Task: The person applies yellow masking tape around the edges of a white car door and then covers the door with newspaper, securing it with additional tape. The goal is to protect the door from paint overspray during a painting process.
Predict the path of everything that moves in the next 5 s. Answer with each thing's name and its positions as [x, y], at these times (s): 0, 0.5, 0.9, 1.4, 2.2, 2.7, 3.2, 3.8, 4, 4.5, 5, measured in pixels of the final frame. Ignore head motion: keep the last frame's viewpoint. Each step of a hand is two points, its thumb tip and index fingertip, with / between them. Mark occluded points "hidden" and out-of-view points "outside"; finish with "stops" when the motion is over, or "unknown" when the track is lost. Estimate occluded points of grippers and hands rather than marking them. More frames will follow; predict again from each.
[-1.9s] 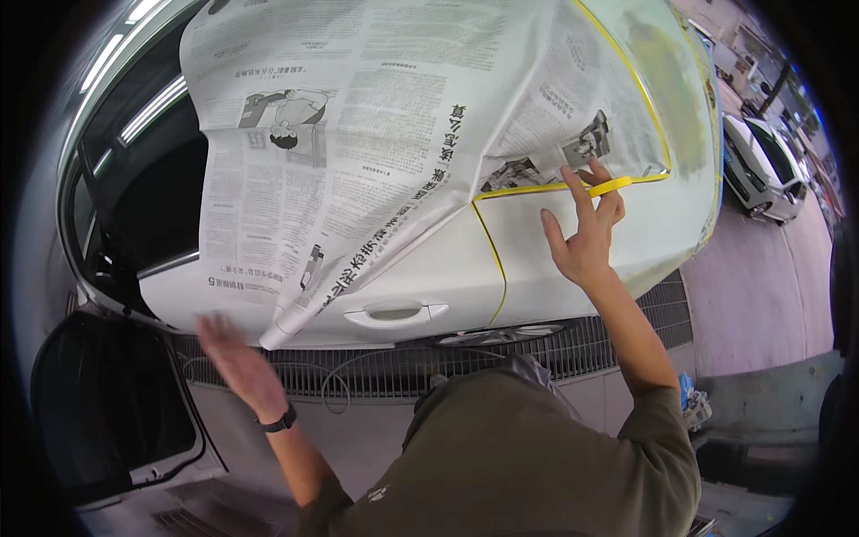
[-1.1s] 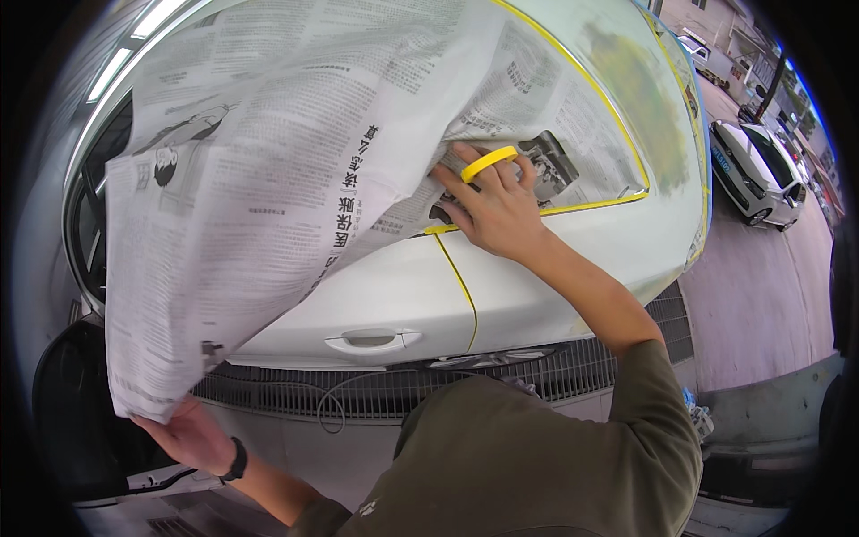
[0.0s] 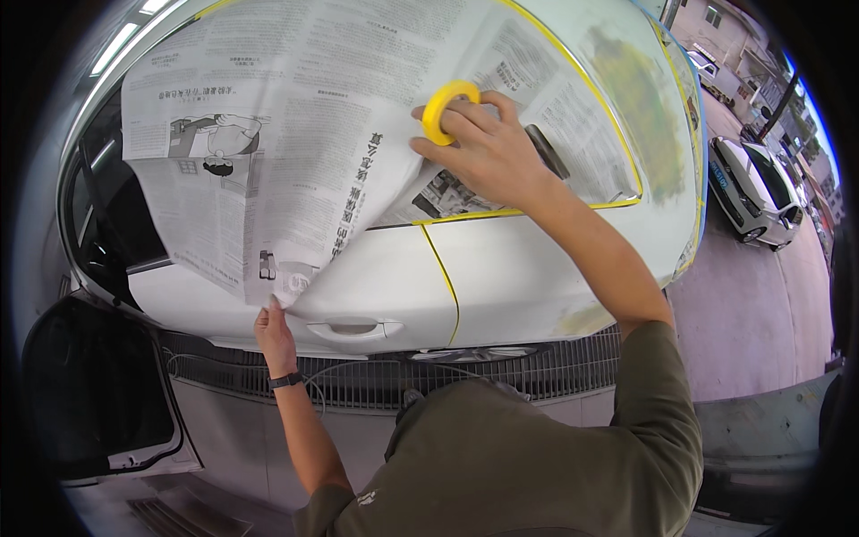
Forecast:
large newspaper sheet: [289, 141] [296, 148] [309, 121] [301, 143] [332, 145] [352, 144] [319, 144] [313, 143] [283, 140] [275, 115] [310, 155]
yellow masking tape roll: [451, 113] [435, 137] [446, 159] [459, 168] [409, 264] [375, 280] [323, 280] [448, 264] [485, 240] [506, 124] [441, 156]
left hand: [265, 302]/[271, 311] [329, 249]/[347, 206] [346, 277]/[375, 238] [369, 149]/[387, 90] [412, 159]/[429, 165] [450, 127]/[450, 129] [335, 22]/outside [175, 163]/[186, 151] [143, 213]/[154, 195] [250, 230]/[263, 228] [246, 236]/[260, 239]
right hand: [450, 152]/[423, 146] [442, 172]/[439, 169] [454, 190]/[445, 181] [454, 200]/[437, 183] [356, 297]/[367, 295] [319, 312]/[331, 311] [272, 308]/[276, 306] [392, 276]/[395, 249] [431, 253]/[436, 218] [431, 131]/[470, 96] [386, 163]/[412, 132]

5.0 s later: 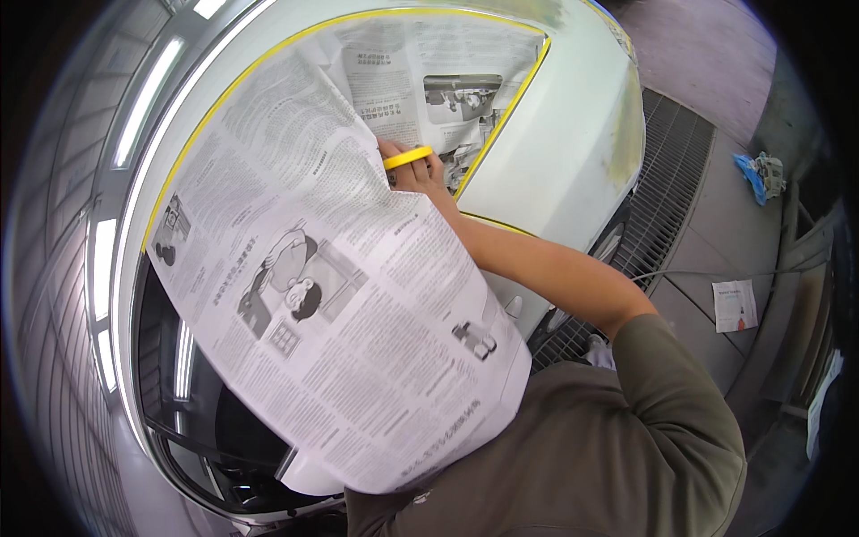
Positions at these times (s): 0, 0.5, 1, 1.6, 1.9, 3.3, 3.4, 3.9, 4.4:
large newspaper sheet: [322, 262] [320, 238] [341, 235] [322, 219] [324, 226] [320, 216] stops
yellow masking tape roll: [408, 158] [508, 215] [501, 270] [506, 263] [505, 257] [442, 223] [442, 222] [442, 217] [448, 209]
left hand: [339, 368]/[353, 360] [234, 417]/[233, 413] [379, 157]/[391, 150] [430, 226]/[403, 164] [437, 222]/[404, 162] [369, 150]/[362, 83] [374, 138]/[360, 75] [413, 224]/[418, 210] [352, 104]/[347, 100]
right hand: [378, 206]/[370, 167] [474, 267]/[468, 248] [461, 309]/[475, 312] [465, 294]/[476, 292] [467, 290]/[479, 288] [431, 264]/[415, 213] [431, 264]/[415, 213] [432, 260]/[412, 222] [439, 254]/[417, 186]

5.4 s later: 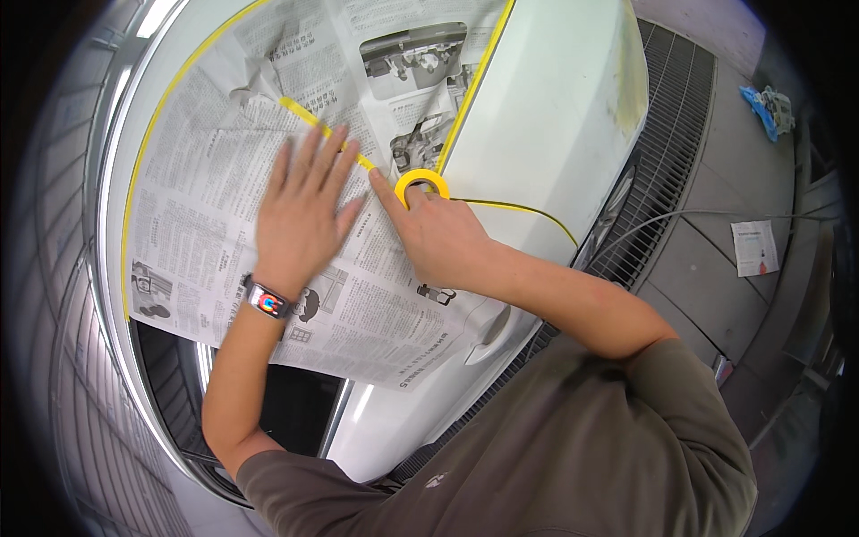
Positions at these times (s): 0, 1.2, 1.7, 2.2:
yellow masking tape roll: [421, 191] [466, 252] [475, 239] [473, 316]
left hand: [355, 187]/[349, 130] [413, 237]/[410, 193] [432, 223]/[407, 198] [443, 238]/[410, 200]
right hand: [420, 237]/[386, 173] [454, 276]/[449, 231] [460, 255]/[474, 246] [478, 325]/[468, 318]

